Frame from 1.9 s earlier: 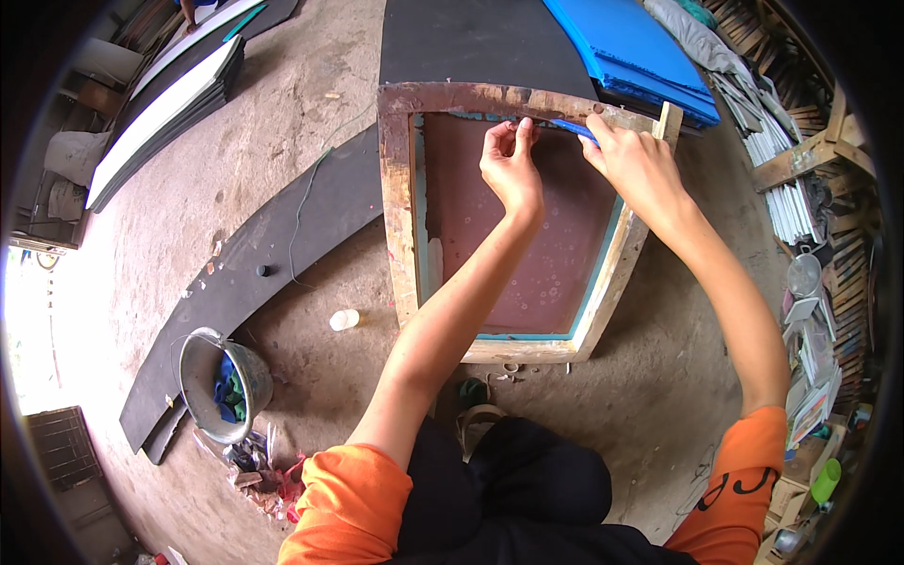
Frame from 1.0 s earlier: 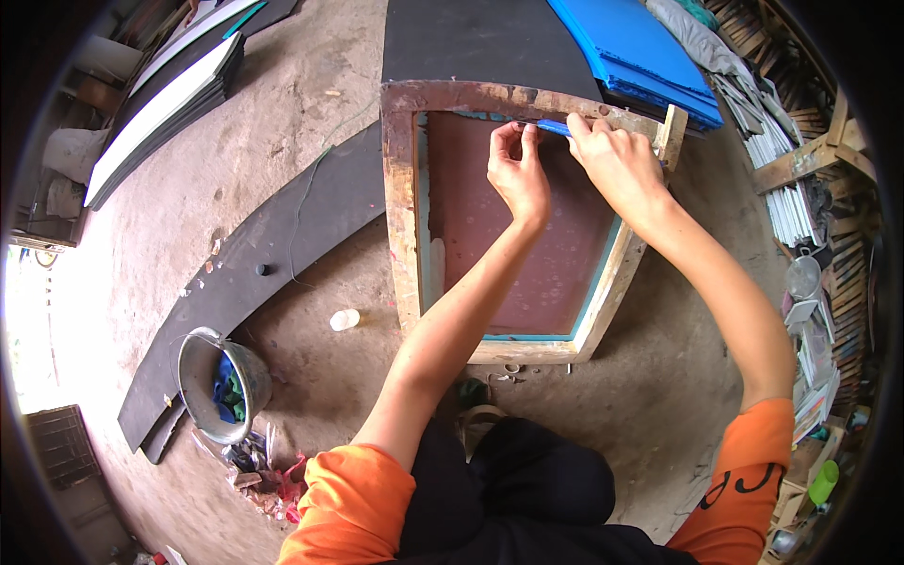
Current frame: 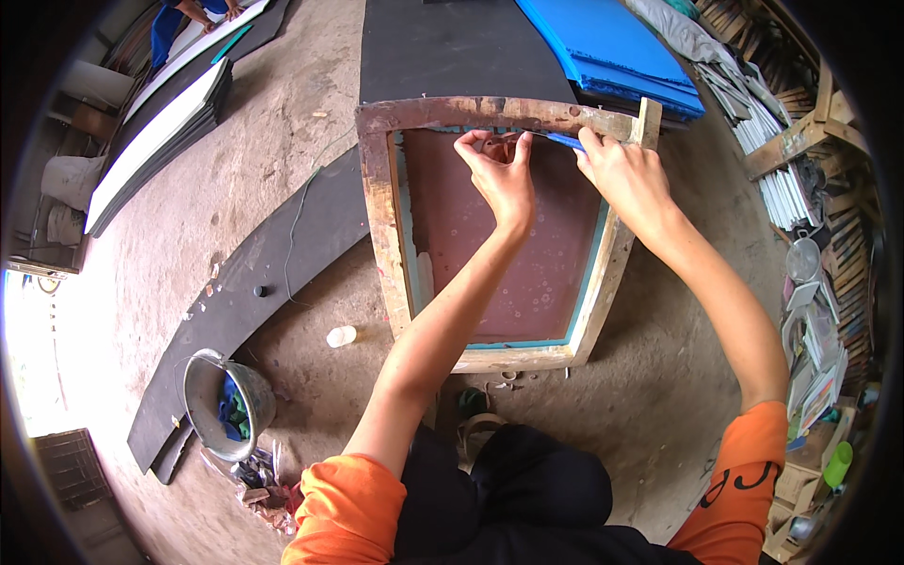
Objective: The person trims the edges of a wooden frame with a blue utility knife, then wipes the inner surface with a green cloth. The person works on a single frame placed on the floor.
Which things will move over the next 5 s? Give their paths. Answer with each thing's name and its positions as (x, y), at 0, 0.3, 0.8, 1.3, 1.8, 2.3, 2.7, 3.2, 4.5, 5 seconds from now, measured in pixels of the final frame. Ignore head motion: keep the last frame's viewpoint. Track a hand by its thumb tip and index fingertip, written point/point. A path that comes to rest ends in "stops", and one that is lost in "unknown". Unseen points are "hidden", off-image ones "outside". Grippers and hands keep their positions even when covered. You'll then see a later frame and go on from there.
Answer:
blue utility knife: (566, 141) (552, 136) (571, 139) (607, 168) (302, 266) (379, 382) (433, 351) (498, 391) (538, 397) (538, 397)
thin brown tape strip: (503, 137) (502, 140) (504, 155) (472, 174) (249, 289) (275, 380) (363, 367) (412, 401) stops
left hand: (526, 136)/(488, 137) (525, 137)/(489, 144) (527, 152)/(493, 159) (462, 169)/(481, 181) (271, 277)/(274, 260) (295, 359)/(285, 346) (367, 353)/(367, 350) (403, 383)/(407, 379) (414, 369)/(428, 364) (416, 366)/(431, 359)
right hand: (584, 153)/(597, 146) (577, 145)/(587, 137) (593, 152)/(605, 144) (610, 185)/(620, 174) (368, 230)/(396, 224) (414, 331)/(434, 304) (473, 321)/(480, 303) (515, 393)/(516, 375) (491, 341)/(497, 337) (496, 339)/(499, 336)

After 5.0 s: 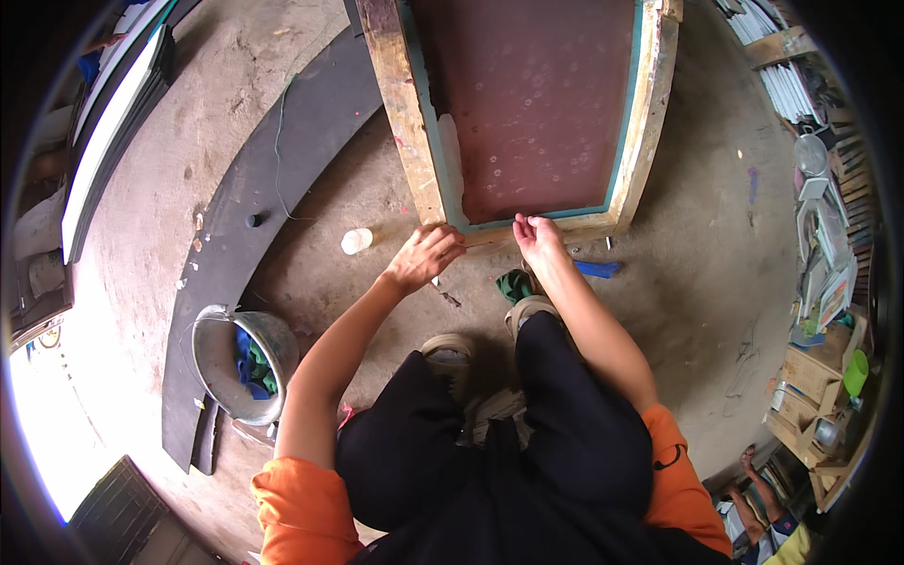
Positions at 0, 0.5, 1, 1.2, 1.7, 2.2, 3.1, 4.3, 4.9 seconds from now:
left hand: (447, 258)/(463, 246) (451, 255)/(462, 237) (471, 247)/(469, 209) (472, 251)/(473, 208) (471, 250)/(465, 205) (469, 249)/(464, 206) (472, 249)/(472, 207) (463, 248)/(467, 221) (519, 215)/(512, 215)
right hand: (527, 216)/(530, 212) (524, 211)/(527, 207) (531, 216)/(535, 210) (533, 217)/(535, 211) (543, 220)/(545, 216) (525, 215)/(529, 207) (532, 212)/(532, 211) (573, 216)/(567, 214) (564, 214)/(560, 211)

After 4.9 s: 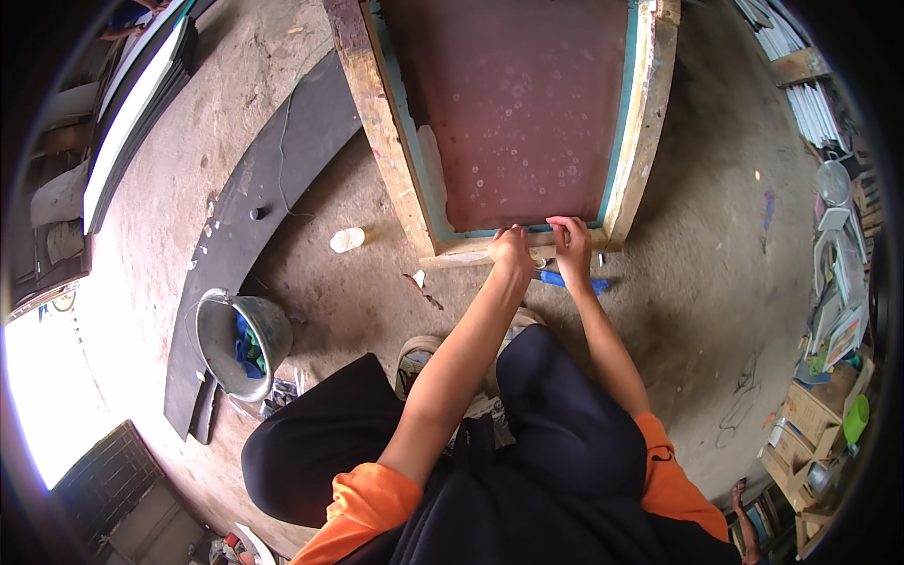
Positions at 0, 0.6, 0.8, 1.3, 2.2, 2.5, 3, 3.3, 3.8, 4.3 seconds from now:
left hand: (513, 223)/(506, 222) (508, 223)/(510, 222) (506, 214)/(509, 216) (501, 223)/(504, 227) (498, 230)/(497, 239) (509, 227)/(507, 230) (516, 199)/(516, 201) (514, 194)/(515, 197) (502, 209)/(502, 215) (476, 115)/(413, 76)
right hand: (557, 225)/(552, 222) (544, 228)/(546, 224) (533, 234)/(541, 230) (521, 237)/(539, 229) (516, 236)/(541, 233) (520, 233)/(542, 232) stops

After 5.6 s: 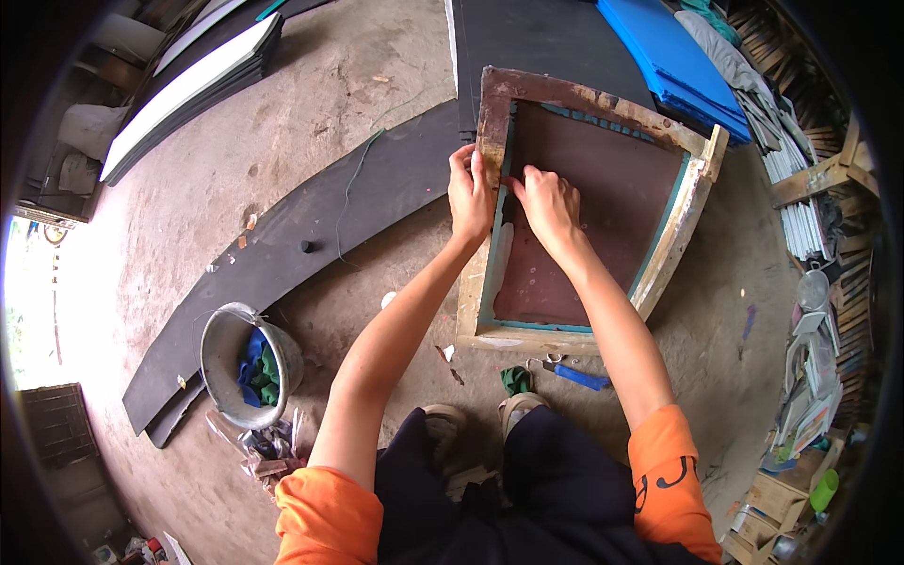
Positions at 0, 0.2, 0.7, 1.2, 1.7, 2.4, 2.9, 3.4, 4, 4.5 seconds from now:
left hand: (478, 152)/(473, 148) (480, 153)/(476, 152) (507, 153)/(474, 155) (507, 161)/(476, 164) (484, 171)/(484, 173) (479, 172)/(478, 174) (485, 176)/(478, 178) stops
right hand: (513, 182)/(530, 186) (513, 186)/(531, 191) (520, 184)/(522, 185) (523, 190)/(531, 195) (531, 211)/(521, 189) (516, 214)/(511, 206) (527, 219)/(512, 215) (523, 226)/(513, 226) (518, 216)/(512, 216) (524, 223)/(521, 224)

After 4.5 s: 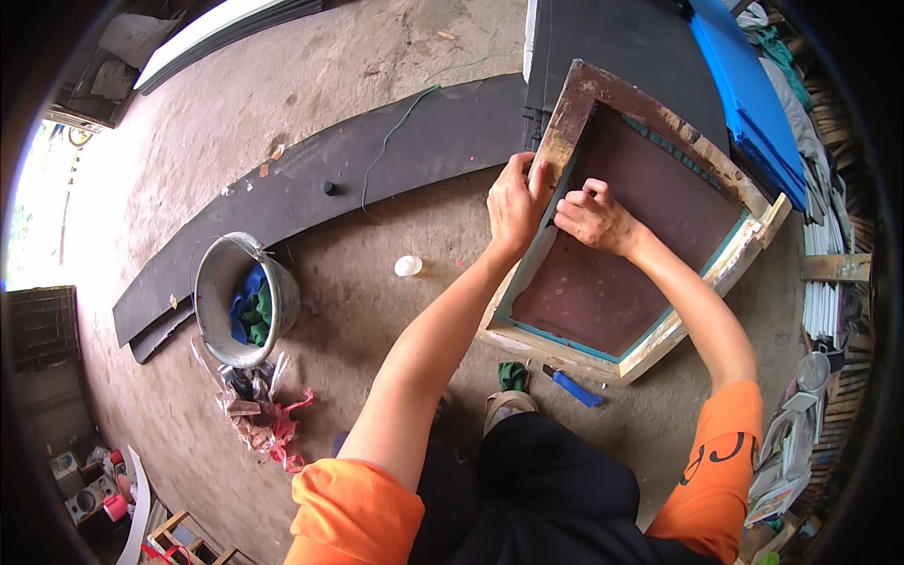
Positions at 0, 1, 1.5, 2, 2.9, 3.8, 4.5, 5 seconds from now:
wide pinkish-brown tape strip: hidden hidden hidden (555, 210) (594, 200) (689, 210) (555, 277) (498, 369)
left hand: (540, 162)/(531, 160) (540, 164)/(530, 161) (535, 163)/(532, 160) (539, 163)/(534, 160) (541, 161)/(536, 161) (538, 160)/(525, 159) (547, 249)/(549, 250) (501, 368)/(507, 355)
right hand: (566, 221)/(562, 221) (562, 216)/(557, 213) (566, 220)/(562, 218) (557, 211)/(577, 214) (593, 218)/(599, 233) (687, 236)/(686, 259) (596, 297)/(596, 316) (613, 395)/(612, 399)

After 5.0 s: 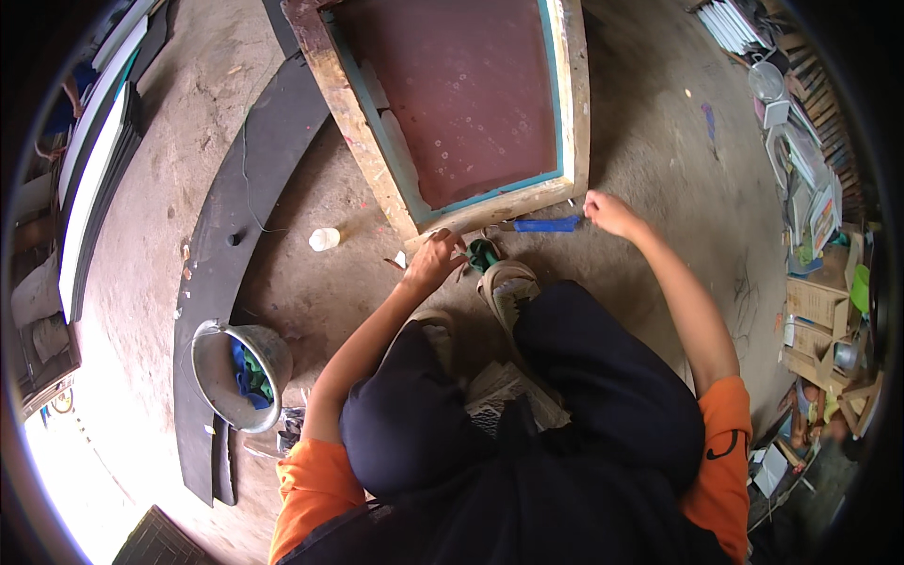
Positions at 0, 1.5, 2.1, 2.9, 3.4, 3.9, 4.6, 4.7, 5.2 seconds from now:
left hand: (466, 257)/(460, 242) (402, 226)/(385, 201) (476, 203)/(475, 189) (467, 201)/(468, 199) (459, 217)/(452, 207) (456, 234)/(455, 217) (461, 237)/(460, 214) (462, 234)/(459, 212) (466, 208)/(458, 197)
right hand: (585, 207)/(588, 211) (497, 194)/(491, 183) (523, 194)/(520, 194) (510, 205)/(513, 198) (493, 193)/(487, 185) (487, 194)/(488, 193) stops

